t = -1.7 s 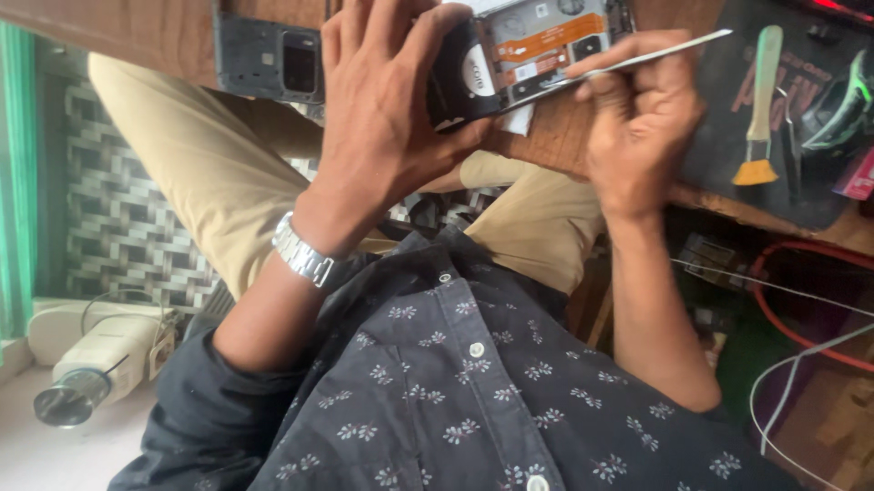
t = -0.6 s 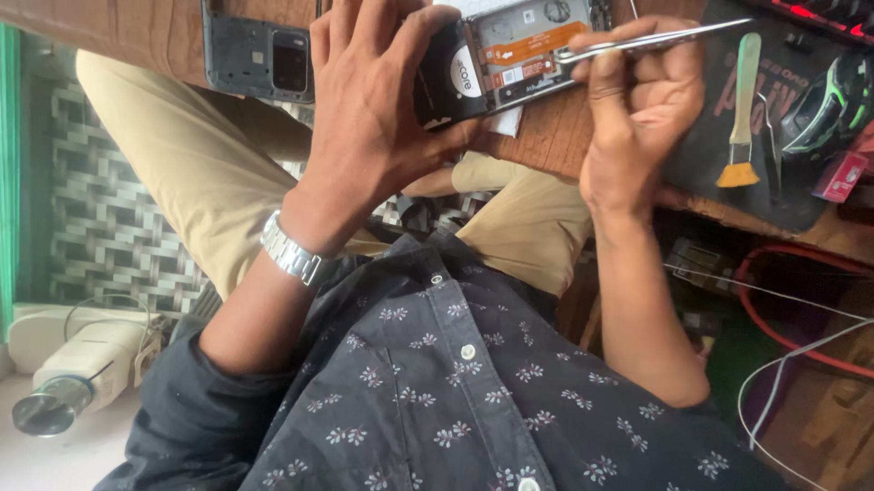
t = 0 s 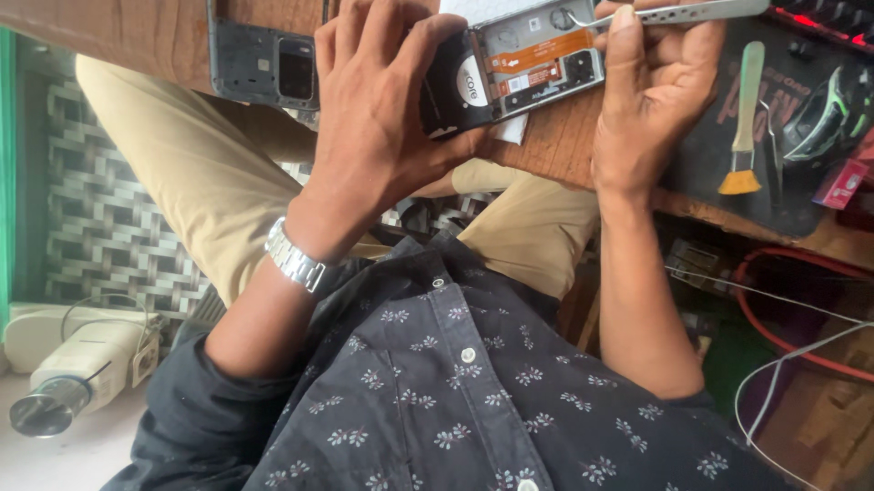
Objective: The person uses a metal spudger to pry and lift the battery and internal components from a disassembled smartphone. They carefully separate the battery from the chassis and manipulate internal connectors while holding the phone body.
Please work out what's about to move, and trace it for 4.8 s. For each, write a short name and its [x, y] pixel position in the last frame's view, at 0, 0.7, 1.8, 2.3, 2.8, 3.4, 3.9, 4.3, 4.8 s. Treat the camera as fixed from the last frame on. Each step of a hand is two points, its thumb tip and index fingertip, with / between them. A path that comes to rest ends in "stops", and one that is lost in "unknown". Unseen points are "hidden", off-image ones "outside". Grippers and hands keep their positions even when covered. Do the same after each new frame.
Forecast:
metal curved tweezers: [666, 15] [654, 12] [650, 15] [643, 16] [655, 15] [656, 11] [663, 17] [659, 10] [661, 18]
right hand: [623, 22]/outside [611, 10]/outside [609, 8]/outside [603, 4]/outside outside [619, 1]/[636, 2] [623, 0]/outside outside [630, 1]/outside

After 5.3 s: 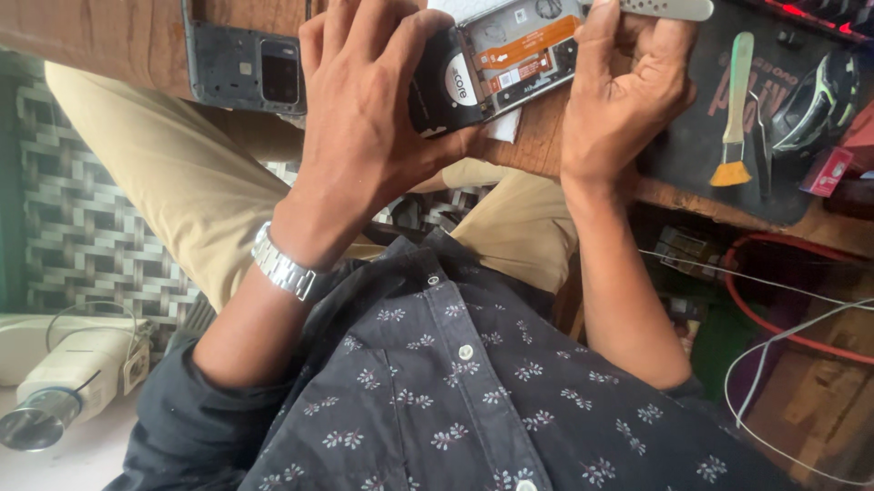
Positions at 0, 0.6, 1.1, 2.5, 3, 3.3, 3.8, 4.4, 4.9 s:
metal curved tweezers: [642, 5] [646, 14] [646, 19] [643, 20] [644, 23] [665, 39] [652, 25] stops
black phone battery: [426, 86] [429, 84] [430, 86] [434, 87] [435, 92] [440, 95] stops
open smartphone chassis with orange flex cable: [500, 57] [501, 54] [503, 59] [506, 57] [507, 65] [511, 67] stops
left hand: [469, 131]/[439, 22] [471, 133]/[439, 18] [467, 127]/[440, 29] [467, 128]/[444, 33] [473, 140]/[447, 31] [476, 142]/[453, 33] [485, 143]/[459, 31] stops
right hand: outside outside [613, 6]/outside [610, 9]/[623, 5] [607, 9]/[622, 2] [629, 24]/[652, 19] [619, 14]/[634, 4] [623, 14]/[635, 12] [622, 11]/[633, 2]

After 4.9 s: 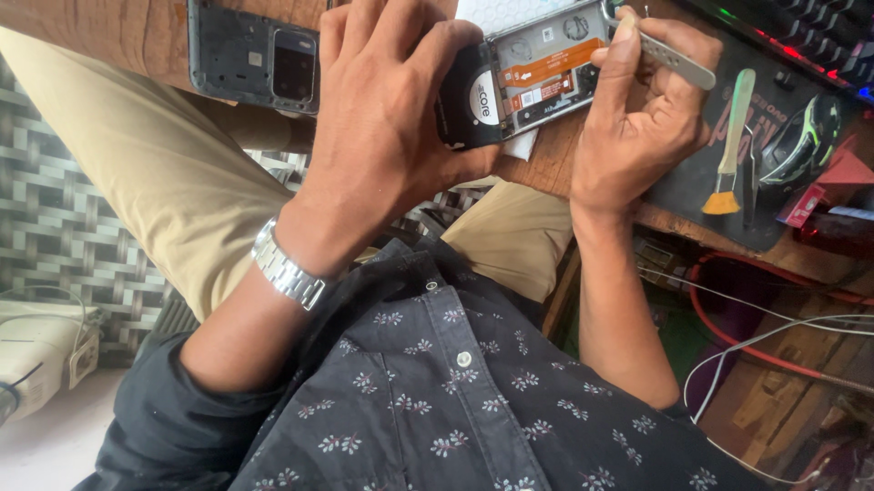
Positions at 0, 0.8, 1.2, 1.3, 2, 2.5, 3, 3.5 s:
metal curved tweezers: [658, 50] [668, 55] [668, 51] [667, 52] [659, 65] [629, 78] [593, 51] [583, 76]
right hand: [629, 30]/[641, 22] [629, 35]/[651, 31] [632, 32]/[654, 27] [633, 32]/[652, 29] [625, 46]/[640, 39] [594, 63]/[618, 57] [557, 22]/[575, 11] [569, 39]/[575, 22]

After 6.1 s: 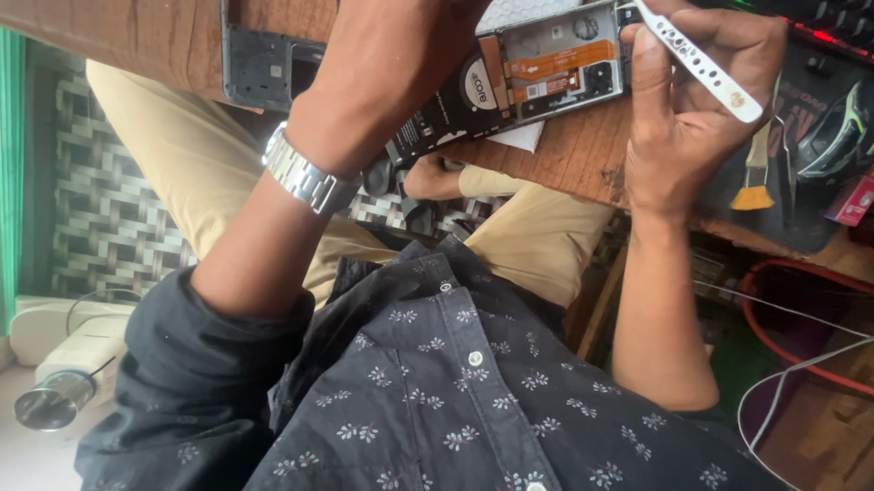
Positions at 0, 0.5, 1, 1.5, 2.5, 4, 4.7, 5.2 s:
metal curved tweezers: [694, 60] [734, 60] [722, 57] [681, 49] [694, 48] [698, 47] [686, 39] [678, 39]
right hand: [651, 30]/[695, 19] [682, 40]/[714, 33] [677, 41]/[699, 34] [646, 31]/[656, 27] [654, 23]/[662, 28] [656, 21]/[664, 28] [651, 16]/[657, 22] [647, 20]/[651, 24]

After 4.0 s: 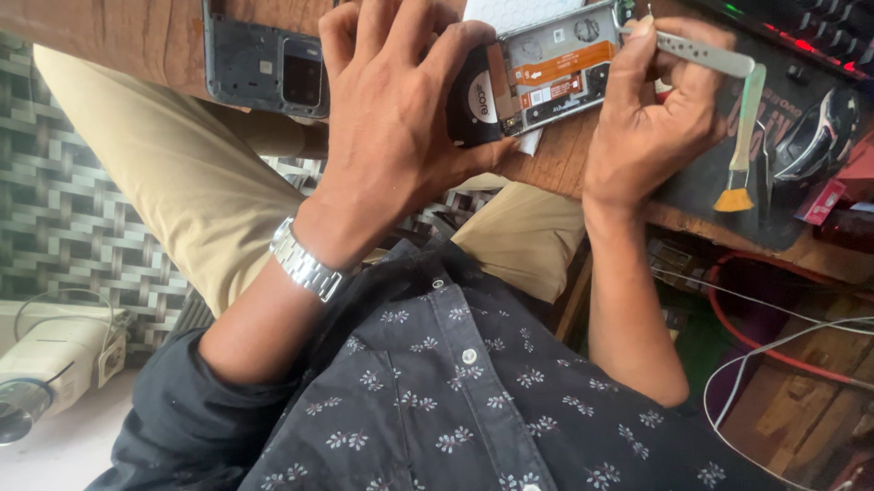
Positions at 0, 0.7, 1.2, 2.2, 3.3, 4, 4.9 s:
metal curved tweezers: [686, 49] [673, 41] [667, 40] [653, 30] [620, 57] [619, 59] [602, 52]
black phone battery: [444, 102] [444, 96] [444, 98] [431, 94] [402, 105] [397, 108] [409, 109]
open smartphone chassis with orange flex cable: [529, 75] [527, 70] [527, 70] [518, 69] [505, 73] [501, 74] [510, 71]
left hand: [502, 146]/[484, 31] [507, 141]/[486, 28] [506, 141]/[485, 27] [498, 149]/[468, 35] [487, 159]/[437, 43] stops
right hand: [646, 21]/[653, 28] [640, 16]/[646, 22] [637, 20]/[641, 24] [623, 15]/[632, 17] [590, 32]/[601, 41] [590, 35]/[595, 45] [579, 32]/[591, 35]

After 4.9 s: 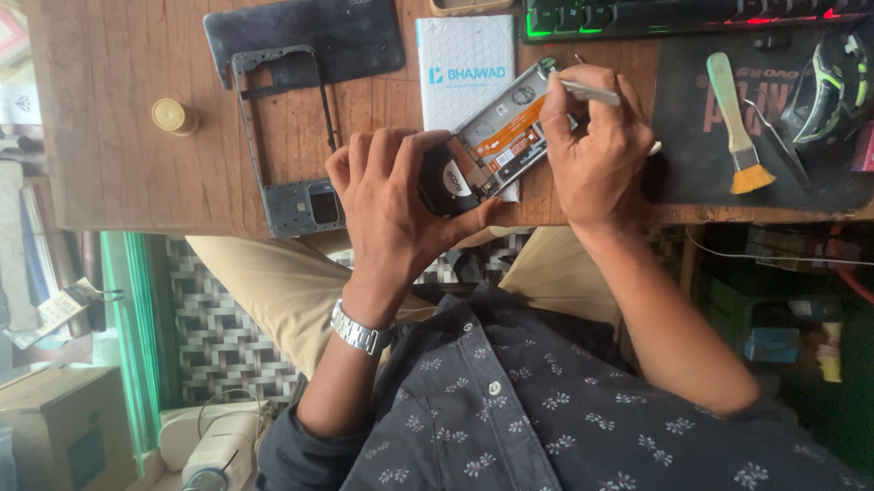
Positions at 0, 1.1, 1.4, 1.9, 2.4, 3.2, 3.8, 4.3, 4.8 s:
metal curved tweezers: [580, 89] [588, 112] [624, 108] [583, 156] [589, 149] [639, 76] [634, 80] [586, 87] [583, 99]
black phone battery: [436, 187] [427, 185] [419, 195] [475, 225] [490, 226] [324, 130] [315, 112] [311, 123] [311, 123]
left hand: [502, 205]/[439, 137] [466, 215]/[416, 134] [471, 219]/[408, 134] [453, 202]/[507, 205] [505, 224]/[525, 205] [356, 133]/[348, 79] [354, 128]/[334, 57] [475, 204]/[448, 127] [493, 196]/[465, 147]
right hand: [553, 81]/[565, 80] [548, 124]/[559, 113] [590, 105]/[585, 105] [537, 200]/[525, 149] [538, 175]/[537, 172] [610, 95]/[587, 103] [608, 92]/[620, 77] [544, 106]/[561, 97] [541, 113]/[558, 106]

